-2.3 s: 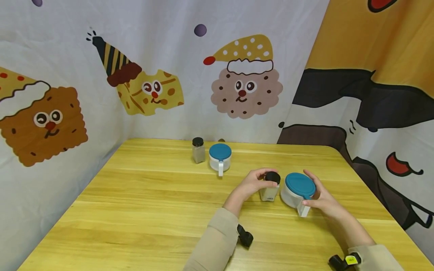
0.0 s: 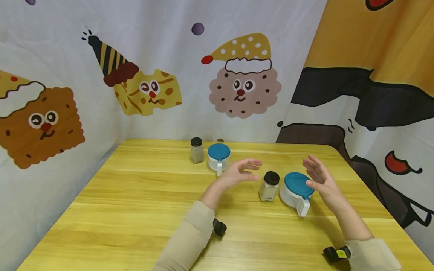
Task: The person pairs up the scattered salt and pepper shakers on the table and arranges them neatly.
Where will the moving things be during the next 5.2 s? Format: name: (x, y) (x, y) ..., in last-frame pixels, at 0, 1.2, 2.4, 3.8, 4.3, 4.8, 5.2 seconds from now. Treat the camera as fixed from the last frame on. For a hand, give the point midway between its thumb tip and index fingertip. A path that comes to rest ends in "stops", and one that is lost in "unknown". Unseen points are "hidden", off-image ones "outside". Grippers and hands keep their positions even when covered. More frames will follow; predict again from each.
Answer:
left hand: (262, 170) (241, 157) (214, 150) (193, 142) (192, 142) (189, 142) (187, 140)
right hand: (309, 168) (302, 163) (283, 151) (259, 145) (251, 144) (242, 145) (236, 145)

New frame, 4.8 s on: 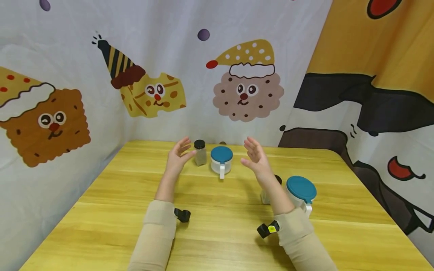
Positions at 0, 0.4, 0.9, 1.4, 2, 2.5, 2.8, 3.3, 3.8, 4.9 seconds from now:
left hand: (192, 144) (191, 142) (193, 140) (195, 139) (197, 140) (199, 141) (200, 142) stops
right hand: (245, 148) (239, 148) (235, 149) (232, 151) (231, 152) (230, 154) (228, 154) (226, 155) stops

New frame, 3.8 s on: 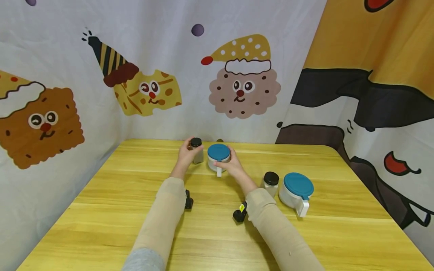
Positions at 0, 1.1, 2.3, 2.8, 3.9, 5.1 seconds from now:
glass shaker with black cap: (197, 151) (197, 151) (197, 153) (197, 152) (197, 155) (197, 162)
left hand: (199, 141) (198, 142) (199, 143) (200, 143) (199, 145) (199, 153)

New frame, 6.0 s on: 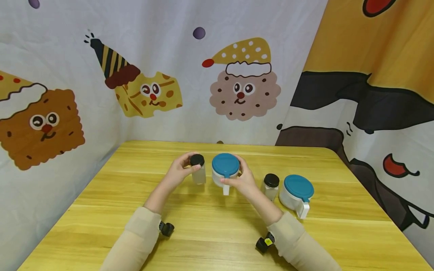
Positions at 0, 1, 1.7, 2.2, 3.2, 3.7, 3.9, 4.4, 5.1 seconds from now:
glass shaker with black cap: (198, 169) (201, 177) (202, 182) (203, 185) (203, 187) stops
white seasoning pot with blue lid: (226, 171) (231, 180) (232, 185) (231, 187) (231, 190) stops
left hand: (201, 160) (204, 169) (205, 175) (206, 178) (207, 181) stops
right hand: (228, 167) (234, 176) (235, 181) (234, 183) (234, 185) stops

